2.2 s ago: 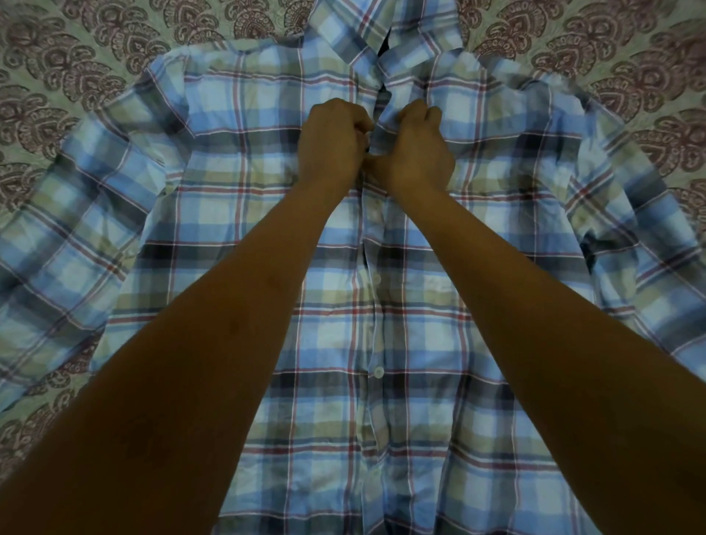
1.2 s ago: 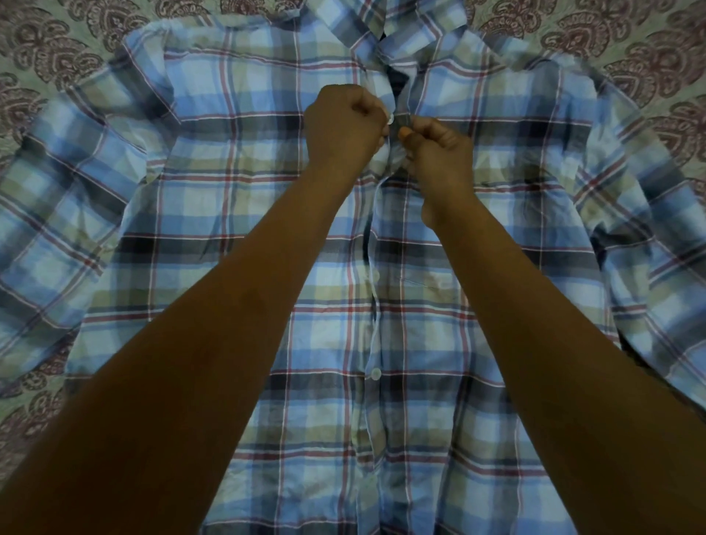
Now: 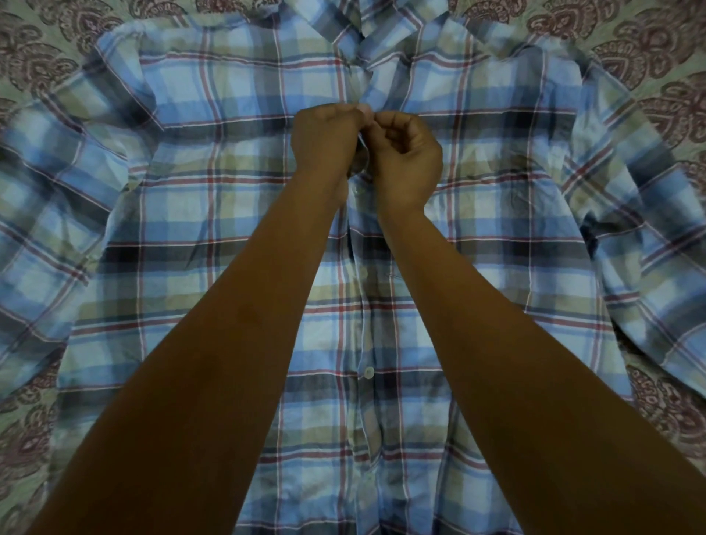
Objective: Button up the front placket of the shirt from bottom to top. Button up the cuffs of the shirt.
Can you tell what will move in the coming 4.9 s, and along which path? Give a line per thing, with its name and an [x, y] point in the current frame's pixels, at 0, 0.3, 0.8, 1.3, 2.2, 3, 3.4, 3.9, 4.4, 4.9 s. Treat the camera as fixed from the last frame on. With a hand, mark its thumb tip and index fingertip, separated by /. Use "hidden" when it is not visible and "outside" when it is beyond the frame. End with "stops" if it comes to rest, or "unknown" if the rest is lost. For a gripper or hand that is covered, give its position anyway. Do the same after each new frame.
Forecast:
blue plaid shirt: [360, 292] [361, 292] [361, 294] [363, 361] [363, 361] [453, 368] [443, 330] [420, 354] [413, 372] [414, 380]
left hand: [368, 114]/[372, 121] [358, 113]/[361, 123] [339, 139]/[338, 136] [352, 382]/[354, 365] outside outside outside outside outside outside
right hand: [363, 121]/[369, 124] [367, 122]/[366, 126] [370, 133]/[368, 131] [440, 412]/[433, 380] outside outside outside outside outside outside

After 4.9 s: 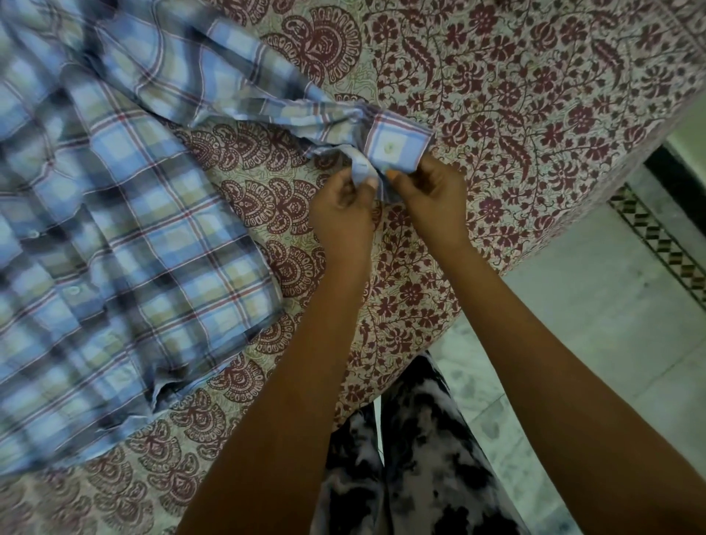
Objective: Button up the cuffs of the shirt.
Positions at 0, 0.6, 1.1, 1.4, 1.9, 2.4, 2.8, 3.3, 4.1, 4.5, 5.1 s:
left hand: [369, 183]/[366, 171] [351, 158]/[358, 172] [348, 153]/[349, 149] [346, 153]/[353, 148] [336, 146]/[344, 139] [326, 148]/[345, 161] [345, 158]/[346, 158] [349, 181]/[348, 182] [350, 178]/[347, 181] [356, 174]/[352, 177] [363, 178]/[370, 181]
right hand: [391, 174]/[389, 154] [374, 159]/[380, 164] [366, 146]/[374, 144] [367, 146]/[376, 151] [352, 132]/[364, 143] [354, 144]/[363, 152] [356, 161]/[347, 168] [362, 185]/[364, 172] [359, 178]/[357, 177] [364, 168]/[365, 160] [378, 173]/[377, 153]

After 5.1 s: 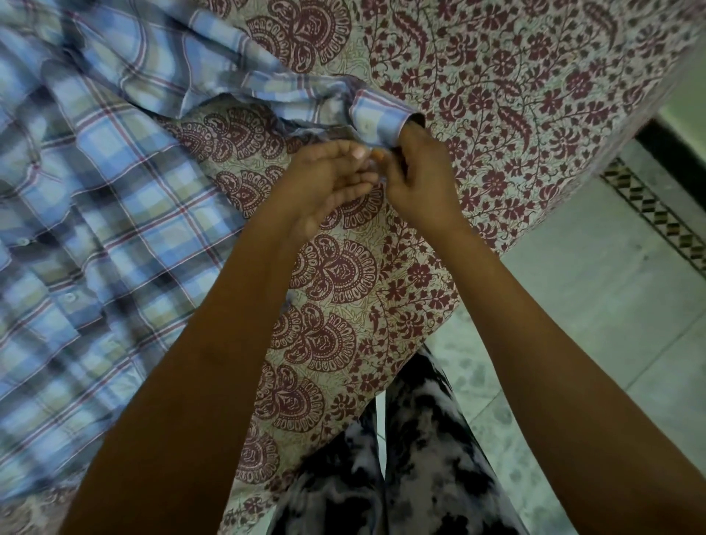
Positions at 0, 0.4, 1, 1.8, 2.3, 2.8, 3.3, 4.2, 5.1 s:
blue plaid shirt: [72, 226] [67, 223] [76, 218] [40, 234] [40, 234] [40, 234] [40, 234] [40, 234] [50, 261]
left hand: [365, 153]/[373, 155] [358, 146]/[362, 141] [354, 147]/[356, 153] [365, 217]/[340, 197] [148, 413]/[69, 358] outside outside outside outside
right hand: [381, 146]/[376, 128] [381, 191]/[376, 173] [424, 154]/[421, 138] [443, 207]/[437, 195] [253, 364]/[264, 272] outside outside outside outside

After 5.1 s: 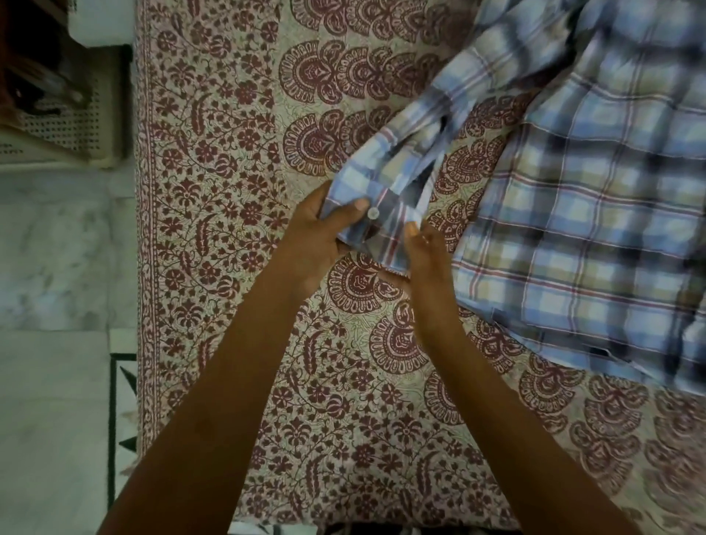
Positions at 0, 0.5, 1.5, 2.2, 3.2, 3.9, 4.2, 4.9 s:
blue plaid shirt: [629, 171] [612, 205] [617, 213] [611, 218] [607, 227] [607, 223] [608, 216] [601, 197]
left hand: [365, 205]/[369, 184] [371, 261]/[378, 246] [392, 241]/[390, 244] [403, 244]/[400, 240] [397, 241]/[403, 238] [376, 230]/[358, 219] [359, 234]/[360, 217] [327, 228]/[297, 213]
right hand: [406, 227]/[408, 219] [389, 287]/[408, 257] [435, 248]/[429, 264] [422, 247]/[411, 248] [415, 251]/[413, 251] [413, 253]/[413, 255] [420, 233]/[392, 239] [360, 244]/[369, 234]

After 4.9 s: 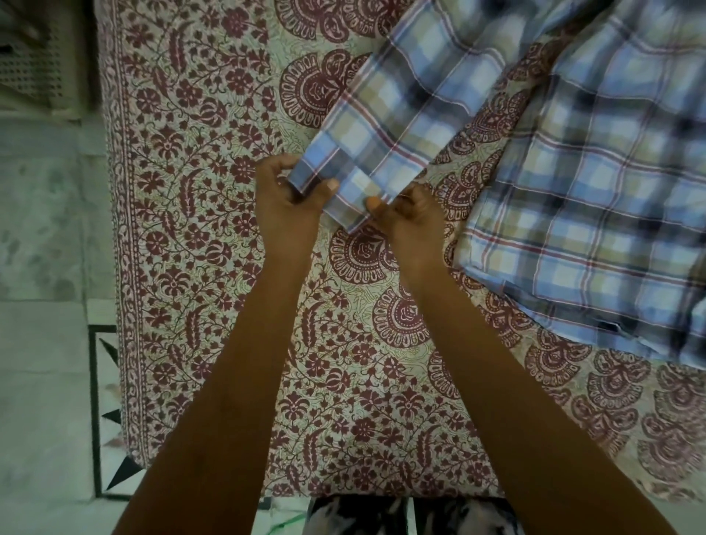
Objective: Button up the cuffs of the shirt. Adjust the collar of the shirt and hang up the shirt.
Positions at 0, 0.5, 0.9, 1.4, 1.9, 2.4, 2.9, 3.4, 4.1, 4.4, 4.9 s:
blue plaid shirt: [618, 165] [627, 155] outside outside outside outside [671, 112] outside outside outside outside
left hand: [333, 186]/[299, 167] [312, 209]/[312, 174] [378, 184]/[358, 135] outside outside outside outside outside outside outside outside
right hand: [369, 206]/[379, 194] [351, 210]/[379, 187] [464, 195]/[479, 166] outside outside outside outside outside outside outside outside

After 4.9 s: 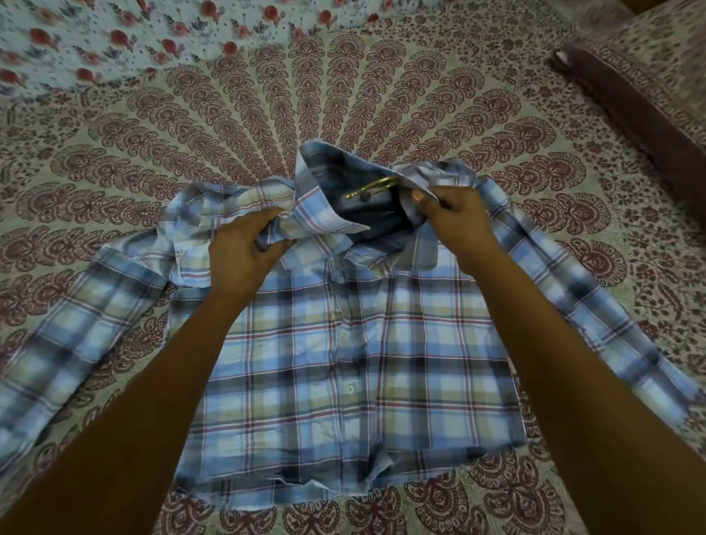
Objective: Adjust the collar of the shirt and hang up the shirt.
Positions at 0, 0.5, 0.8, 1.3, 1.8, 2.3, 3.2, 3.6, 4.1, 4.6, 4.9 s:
black hanger with gold hook: [370, 206] [372, 215] [369, 217] [368, 232] [357, 215] [360, 220] [345, 262] [353, 257] [337, 260] [334, 245] [333, 239]
left hand: [294, 234]/[281, 205] [294, 241]/[282, 214] [293, 244]/[282, 216] [284, 252]/[279, 224] [284, 249]/[278, 219] [286, 252]/[278, 221] [318, 213]/[301, 240] [290, 242]/[300, 238] [305, 217]/[314, 228] [280, 264]/[270, 266] [261, 272]/[273, 265]
right hand: [418, 192]/[421, 221] [425, 202]/[412, 207] [407, 200]/[399, 213] [389, 182]/[403, 216] [403, 222]/[395, 235] [405, 262]/[404, 261] [363, 265]/[364, 228] [363, 263]/[365, 228] [359, 264]/[361, 232] [357, 248]/[358, 223] [356, 245]/[355, 221]

